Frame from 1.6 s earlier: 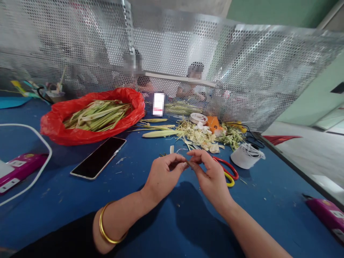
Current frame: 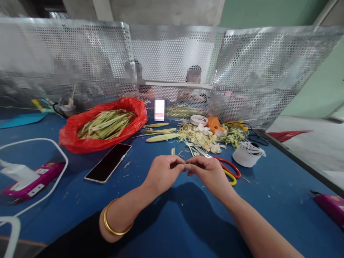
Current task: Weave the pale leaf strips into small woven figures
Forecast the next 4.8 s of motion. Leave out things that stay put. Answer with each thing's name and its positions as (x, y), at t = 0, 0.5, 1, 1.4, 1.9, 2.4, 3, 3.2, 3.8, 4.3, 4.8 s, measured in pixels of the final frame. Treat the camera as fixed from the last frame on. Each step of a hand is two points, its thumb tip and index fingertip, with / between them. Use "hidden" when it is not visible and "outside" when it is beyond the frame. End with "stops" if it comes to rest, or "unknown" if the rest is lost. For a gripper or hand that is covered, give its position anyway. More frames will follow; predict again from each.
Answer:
woven pale leaf figure: (173, 152) (173, 152) (174, 162) (178, 156) (179, 159) (174, 164) (176, 165) (178, 167) (180, 170) (177, 166) (178, 167)
small folded leaf piece: (185, 167) (190, 160) (192, 159) (190, 159) (189, 162) (185, 166) (183, 165) (180, 170) hidden hidden hidden
left hand: (185, 166)/(187, 170) (166, 146)/(166, 150) (173, 161)/(171, 159) (176, 154)/(174, 157) (175, 155)/(176, 160) (177, 157)/(182, 163) (181, 163)/(185, 164) (185, 165)/(187, 168) (187, 168)/(190, 170) (184, 164)/(187, 166) (183, 169)/(187, 171)
right hand: (185, 166)/(184, 168) (192, 158)/(192, 163) (193, 156)/(193, 161) (191, 159)/(192, 164) (190, 160)/(190, 163) (187, 164)/(188, 168) (187, 163)/(185, 167) (184, 167)/(183, 170) (184, 168)/(186, 172) (188, 165)/(184, 163) (185, 170)/(181, 174)

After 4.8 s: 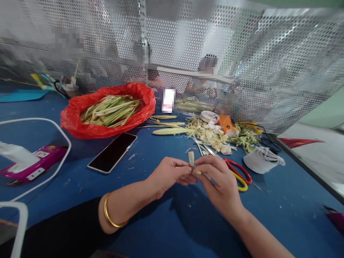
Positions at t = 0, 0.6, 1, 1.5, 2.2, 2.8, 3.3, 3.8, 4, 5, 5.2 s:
woven pale leaf figure: (193, 168) (196, 171) (196, 171) (194, 174) (196, 173) (195, 173) (188, 177) (189, 176) (192, 176) (189, 174) (185, 170)
left hand: (196, 169)/(198, 172) (196, 177)/(198, 176) (201, 172)/(198, 169) (199, 172)/(197, 173) (201, 172)/(196, 169) (200, 171)/(195, 170) (195, 171)/(191, 168) (196, 179)/(194, 178) (196, 179)/(195, 177) (195, 173)/(193, 176) (192, 167)/(190, 170)
right hand: (198, 171)/(193, 175) (195, 172)/(197, 167) (198, 165)/(202, 160) (199, 168)/(198, 160) (200, 167)/(200, 165) (200, 167)/(200, 163) (202, 172)/(192, 172) (195, 175)/(199, 181) (195, 173)/(198, 179) (193, 164)/(196, 174) (229, 149)/(223, 149)

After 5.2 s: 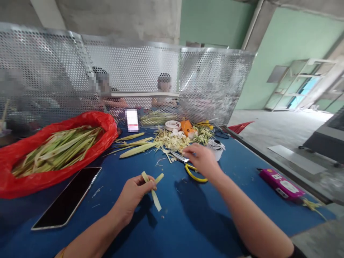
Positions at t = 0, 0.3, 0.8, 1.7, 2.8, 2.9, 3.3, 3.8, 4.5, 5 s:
woven pale leaf figure: (152, 186) (152, 187) (151, 187) (194, 192) (168, 183) (169, 182) (169, 183) (169, 184) (144, 187) (148, 189)
scissors with red and yellow handles: (188, 164) (188, 164) (188, 164) (188, 164) (219, 190) (225, 193) (229, 187) (215, 170) (202, 175) (203, 174)
thin white thread: hidden hidden (231, 141) (207, 168) (185, 166) (186, 165) (188, 166) (185, 168) (162, 182) hidden
left hand: (158, 181)/(157, 184) (158, 182)/(157, 185) (157, 181)/(156, 183) (198, 182)/(201, 184) (171, 177)/(171, 178) (171, 177)/(171, 178) (171, 177)/(171, 177) (171, 179)/(172, 180) (150, 179)/(150, 181) (152, 182)/(154, 183)
right hand: (186, 153)/(183, 154) (207, 144)/(204, 144) (242, 131)/(240, 136) (207, 216)/(204, 225) (224, 201)/(214, 184) (228, 204)/(219, 188) (227, 184)/(225, 187) (209, 165)/(211, 172) (207, 179)/(204, 172) (154, 183)/(154, 188)

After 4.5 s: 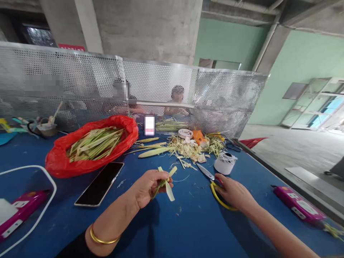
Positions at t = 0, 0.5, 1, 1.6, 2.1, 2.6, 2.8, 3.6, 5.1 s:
woven pale leaf figure: (166, 181) (168, 184) (169, 182) (175, 186) (174, 184) (171, 180) (174, 187) (179, 189) (172, 182)
left hand: (171, 175)/(171, 178) (173, 178)/(173, 180) (174, 178)/(172, 179) (181, 180)/(179, 184) (178, 179)/(176, 182) (175, 176)/(173, 179) (181, 182)/(179, 183) (181, 189)/(182, 187) (171, 177)/(172, 174)
right hand: (219, 187)/(216, 180) (173, 180)/(172, 186) (179, 175)/(181, 182) (177, 176)/(180, 182) (179, 175)/(179, 180) (183, 180)/(178, 185) (183, 182)/(176, 185) (179, 182)/(182, 187) (174, 185)/(179, 190)

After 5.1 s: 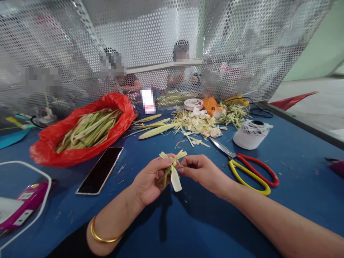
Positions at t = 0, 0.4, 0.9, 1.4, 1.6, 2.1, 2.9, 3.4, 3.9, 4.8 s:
woven pale leaf figure: (173, 166) (175, 167) (176, 168) (175, 167) (173, 163) (178, 176) (184, 185) (175, 164) (172, 164) (183, 174)
left hand: (172, 161)/(173, 157) (175, 162)/(175, 159) (176, 163)/(176, 159) (177, 161)/(176, 158) (176, 159)/(176, 154) (183, 172)/(180, 165) (191, 184)/(182, 175) (178, 163)/(170, 161) (174, 160)/(166, 159) (190, 179)/(183, 171)
right hand: (176, 170)/(183, 176) (179, 176)/(186, 179) (183, 180)/(189, 182) (181, 178)/(186, 180) (179, 171)/(179, 167) (184, 160)/(185, 165) (184, 169)/(187, 173) (181, 165)/(183, 172) (183, 172)/(183, 177) (185, 161)/(185, 168)

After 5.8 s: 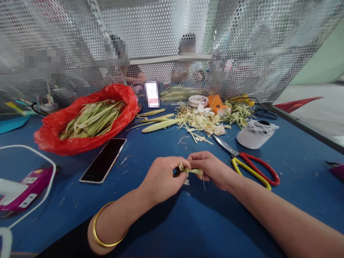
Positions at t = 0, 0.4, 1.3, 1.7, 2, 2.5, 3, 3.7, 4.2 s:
woven pale leaf figure: (187, 171) (176, 156) (186, 169) (181, 161) (176, 155) (187, 170) (188, 171) (176, 156) (176, 160)
left hand: (188, 172)/(192, 173) (182, 156)/(178, 153) (187, 173)/(190, 168) (187, 161)/(185, 159) (181, 155)/(178, 152) (192, 174)/(189, 169) (191, 172)/(194, 173) (182, 157)/(180, 153) (182, 162)/(182, 158)
right hand: (186, 165)/(189, 169) (184, 161)/(187, 168) (189, 157)/(190, 165) (188, 152)/(192, 160) (188, 159)/(187, 167) (189, 157)/(189, 162) (184, 158)/(189, 167) (186, 164)/(186, 172) (183, 170)/(183, 179)

